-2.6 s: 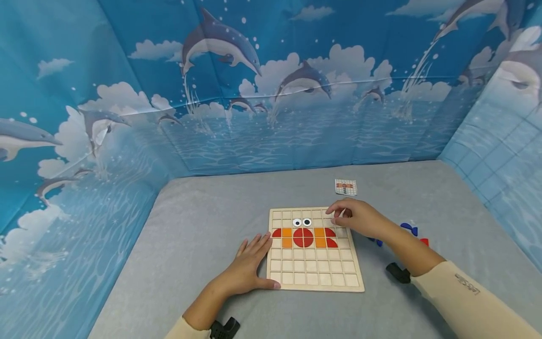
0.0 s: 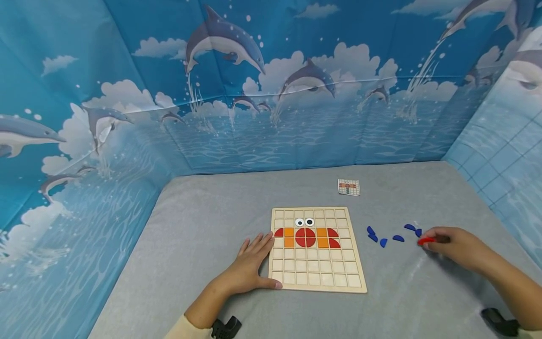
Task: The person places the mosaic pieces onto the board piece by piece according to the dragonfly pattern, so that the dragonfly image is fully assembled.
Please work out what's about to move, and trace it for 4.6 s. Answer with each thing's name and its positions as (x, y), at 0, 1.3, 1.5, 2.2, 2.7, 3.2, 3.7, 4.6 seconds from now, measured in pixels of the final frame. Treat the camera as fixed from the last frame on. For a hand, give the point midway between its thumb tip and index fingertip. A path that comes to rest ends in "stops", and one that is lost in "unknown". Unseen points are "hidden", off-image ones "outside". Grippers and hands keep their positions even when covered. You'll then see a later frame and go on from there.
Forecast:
red quarter-circle mosaic piece: (426, 241) (347, 230) (337, 230) (304, 233) (288, 238) (281, 241) stops
right hand: (430, 244) (353, 230) (343, 229) (314, 234) (298, 236) (290, 237) (289, 240) (289, 242)

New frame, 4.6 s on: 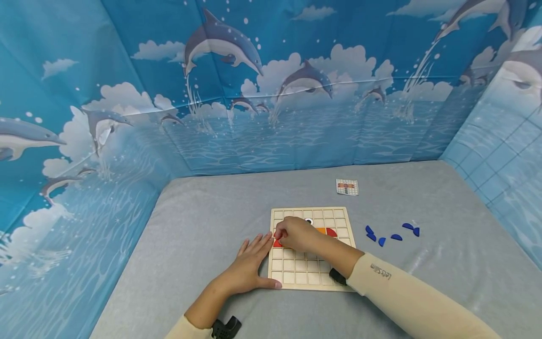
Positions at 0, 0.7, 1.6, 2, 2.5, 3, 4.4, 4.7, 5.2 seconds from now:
right hand: (288, 242) (288, 242) (292, 230) (309, 216) (341, 206) (365, 210) (377, 231) stops

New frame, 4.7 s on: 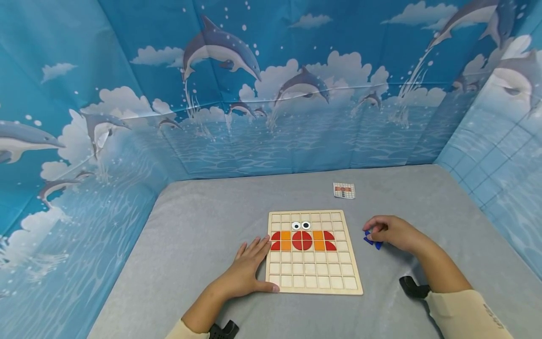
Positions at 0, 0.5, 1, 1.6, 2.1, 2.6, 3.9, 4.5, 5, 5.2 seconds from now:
blue semicircle mosaic piece: (367, 233) (369, 233) (370, 235) (369, 233) (357, 227) (327, 239) (300, 256) stops
right hand: (374, 235) (375, 235) (377, 237) (375, 233) (362, 225) (335, 239) (309, 254) (310, 249) (334, 231) (346, 229)

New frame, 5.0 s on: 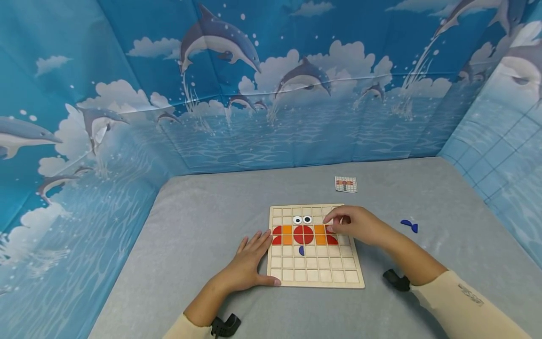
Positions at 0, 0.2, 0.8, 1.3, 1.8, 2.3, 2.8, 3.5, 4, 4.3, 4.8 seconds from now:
blue semicircle mosaic piece: (371, 235) (371, 235) (371, 235) (371, 234) (369, 237) (356, 232) (333, 233) (314, 240) (311, 247) stops
right hand: (336, 226) (348, 224) (375, 230) (380, 237) (378, 238) (363, 234) (342, 232) (322, 238) (320, 246) stops

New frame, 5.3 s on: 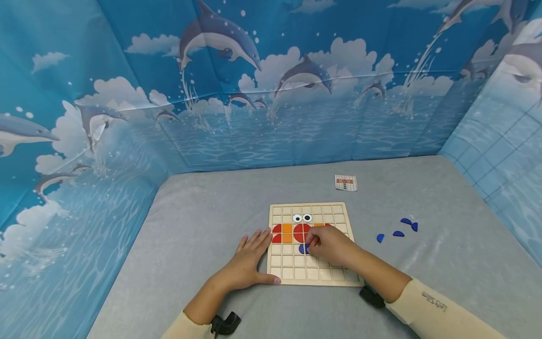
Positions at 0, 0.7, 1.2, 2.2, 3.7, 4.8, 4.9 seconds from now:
blue semicircle mosaic piece: (380, 238) (380, 238) (380, 238) hidden (382, 240) (354, 233) (349, 233)
right hand: (317, 248) (317, 249) (317, 247) (353, 223) (389, 241) (363, 233) (359, 233)

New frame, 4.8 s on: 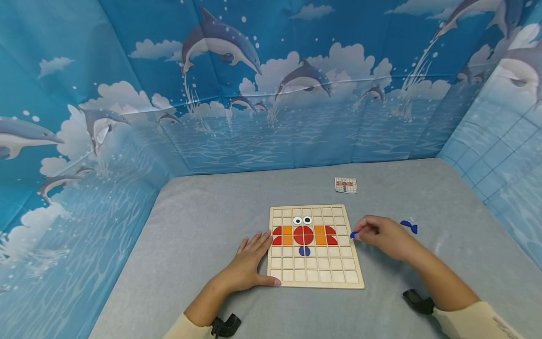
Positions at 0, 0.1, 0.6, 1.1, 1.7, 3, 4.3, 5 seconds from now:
blue semicircle mosaic piece: (354, 234) (349, 235) (325, 236) (305, 249) (302, 260) stops
right hand: (363, 235) (359, 234) (334, 235) (315, 246) (311, 257) (311, 261) (335, 235) (378, 228)

